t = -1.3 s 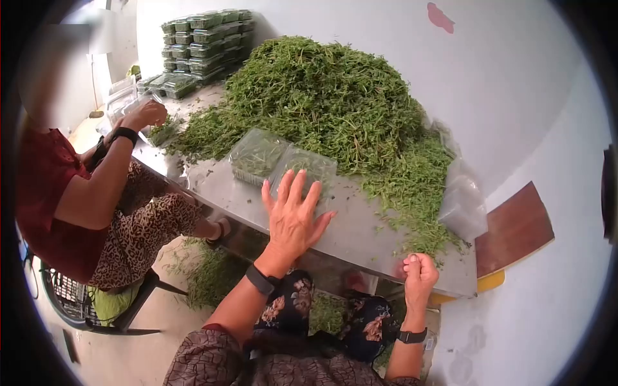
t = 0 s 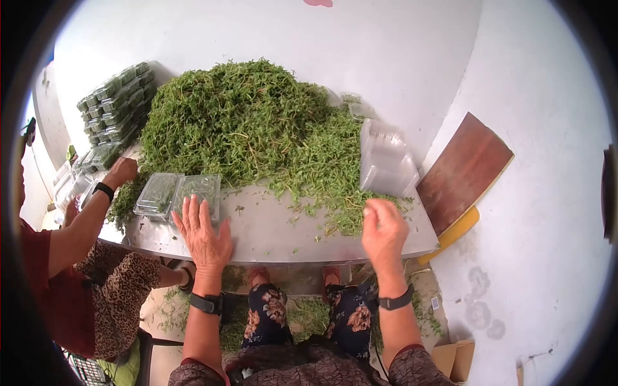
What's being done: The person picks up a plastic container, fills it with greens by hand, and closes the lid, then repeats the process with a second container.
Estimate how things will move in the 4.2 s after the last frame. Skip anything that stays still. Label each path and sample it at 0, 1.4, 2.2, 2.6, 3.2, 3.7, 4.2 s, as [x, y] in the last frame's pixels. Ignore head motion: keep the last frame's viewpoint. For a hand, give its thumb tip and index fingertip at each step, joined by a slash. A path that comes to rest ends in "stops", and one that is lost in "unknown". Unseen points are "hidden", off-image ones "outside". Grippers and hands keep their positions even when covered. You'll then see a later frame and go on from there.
clear plastic clamshell container: hidden hidden hidden hidden [376, 161] [377, 156] [390, 139]
right hand: [370, 210]/[371, 202] [391, 167]/[389, 167] [383, 171]/[382, 171] [373, 166]/[378, 168] [380, 157]/[386, 161] [380, 131]/[393, 145] [388, 85]/[404, 103]

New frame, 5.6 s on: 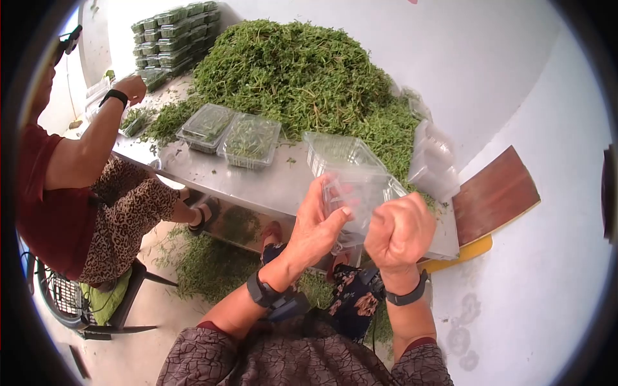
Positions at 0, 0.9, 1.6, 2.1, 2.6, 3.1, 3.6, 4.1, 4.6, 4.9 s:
clear plastic clamshell container: [353, 181] [349, 197] [370, 215] [298, 146] [290, 152] [302, 162] [315, 169] [329, 196] [342, 190] [341, 191]
clear plastic clamshell container: [355, 184] [349, 199] [366, 218] [365, 221] [431, 176] [439, 162] stops
left hand: [350, 207]/[338, 174] [336, 217]/[322, 179] [344, 255]/[357, 234] [264, 194]/[282, 170] [249, 202]/[269, 178] [265, 209]/[284, 191] [291, 219]/[301, 201] [311, 231]/[325, 210] [283, 201]/[293, 171] [255, 166]/[223, 143]
right hand: [377, 205]/[383, 212] [394, 247]/[398, 239] [391, 255]/[380, 252] [391, 259]/[381, 260] [447, 214]/[437, 215] [462, 166]/[451, 173] [466, 176]/[467, 187] [385, 236]/[360, 233] [380, 224]/[369, 229] [378, 224]/[367, 230]

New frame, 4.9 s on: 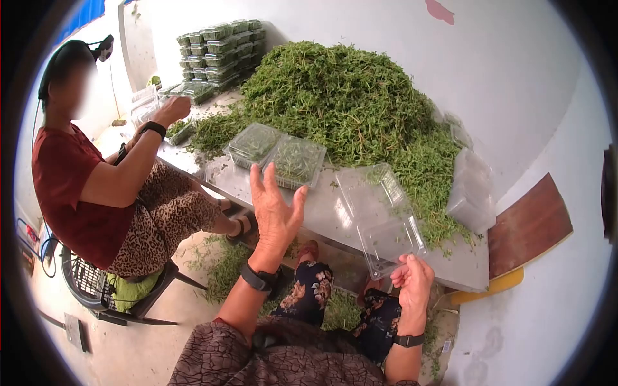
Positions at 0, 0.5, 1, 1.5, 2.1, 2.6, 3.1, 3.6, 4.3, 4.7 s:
clear plastic clamshell container: [380, 218] [378, 219] [384, 217] [384, 215] [382, 220] [375, 217] [370, 213] [345, 197] [336, 187] [336, 186]
closed plastic container of greens: [295, 161] [303, 163] [309, 160] [306, 156] [254, 130] stops
left hand: [299, 189]/[269, 165] [301, 184]/[277, 166] [296, 169]/[286, 163] [275, 170]/[275, 163] [225, 134]/[226, 130] [222, 130]/[222, 126] [266, 176]/[259, 153] [320, 224]/[341, 210] [321, 222]/[336, 208] [320, 223]/[336, 211]
right hand: [412, 253]/[401, 258] [412, 254]/[401, 258] [412, 255]/[402, 258] [412, 256]/[403, 259] [411, 256]/[402, 258] [409, 253]/[399, 258] [404, 248]/[396, 258] [388, 218]/[384, 231] [380, 154]/[395, 134] [362, 148]/[369, 123]

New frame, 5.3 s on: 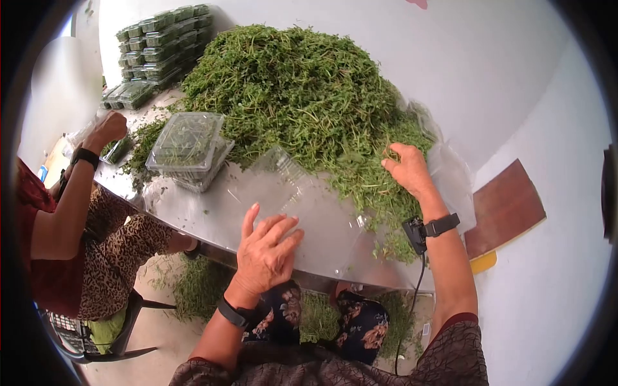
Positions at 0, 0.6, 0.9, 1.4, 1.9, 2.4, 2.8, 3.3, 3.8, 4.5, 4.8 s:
clear plastic clamshell container: [297, 205] [296, 212] [296, 213] [290, 213] [296, 215] [299, 226] [298, 224] [306, 227] [314, 226] [306, 226] [305, 232]
handful of leafy greens: hidden hidden hidden [400, 202] [404, 211] [399, 222] [384, 228] [379, 234] [379, 234] [348, 198] [308, 212]
left hand: [285, 250]/[300, 236] [284, 246]/[301, 225] [282, 249]/[301, 225] [287, 246]/[297, 224] [288, 246]/[303, 226] [270, 239]/[284, 218] [264, 233]/[276, 211] [259, 240]/[278, 214] [280, 242]/[298, 223] [268, 235]/[282, 228] [264, 232]/[281, 225]
right hand: [382, 163]/[387, 149] [386, 196]/[399, 167] [379, 206]/[382, 176] [400, 190]/[401, 180] [412, 195]/[410, 184] [408, 213]/[405, 201] [392, 228]/[390, 219] [386, 233]/[383, 224] [386, 234]/[384, 225] [365, 192]/[362, 173] [358, 195]/[358, 190]

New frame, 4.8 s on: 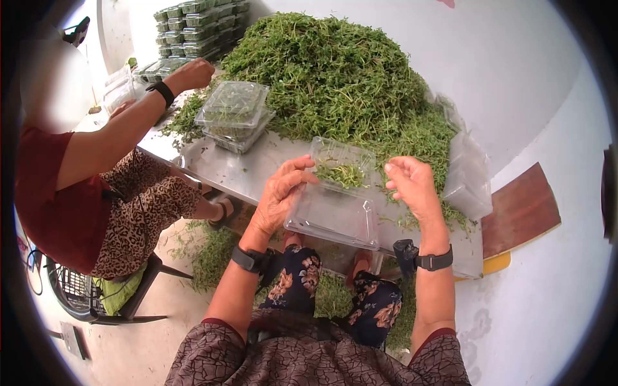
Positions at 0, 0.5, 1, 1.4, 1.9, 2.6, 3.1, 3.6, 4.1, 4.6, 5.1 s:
clear plastic clamshell container: [336, 193] [334, 195] [340, 179] [327, 170] [316, 162] [322, 166] [325, 168] [324, 167] [327, 165] stops
handful of leafy greens: [341, 174] [342, 173] [361, 169] [353, 173] [337, 177] [330, 185] [331, 194] [340, 187] stops
left hand: [298, 190]/[315, 184] [300, 182]/[312, 165] [282, 158]/[294, 149] [256, 167]/[268, 140] [314, 180]/[289, 144] [308, 178]/[293, 149] [305, 178]/[294, 151] [308, 180]/[301, 157] [307, 183]/[302, 161] stops
right hand: [386, 163]/[386, 161] [371, 181]/[371, 189] [383, 183]/[379, 185] [362, 190]/[356, 192] [334, 195]/[330, 195] [346, 184]/[336, 170] [345, 194]/[330, 179] [362, 183]/[349, 164] [409, 162]/[415, 141] [405, 157]/[405, 148] [412, 168]/[420, 158]

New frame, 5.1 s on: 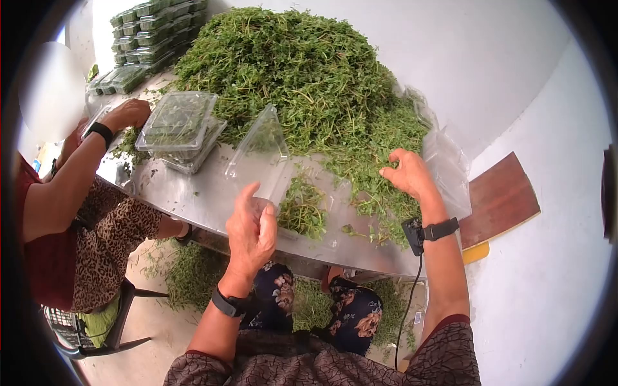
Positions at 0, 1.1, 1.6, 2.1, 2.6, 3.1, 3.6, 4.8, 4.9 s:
handful of leafy greens: [381, 170] [353, 168] [315, 207] [308, 199] stops
right hand: [383, 173]/[391, 161] [362, 167]/[363, 159] [357, 195]/[358, 178] [313, 222]/[319, 209] [342, 203]/[339, 182] [325, 216]/[325, 197] [349, 187]/[347, 167] [377, 151]/[386, 135] [382, 153]/[387, 142]

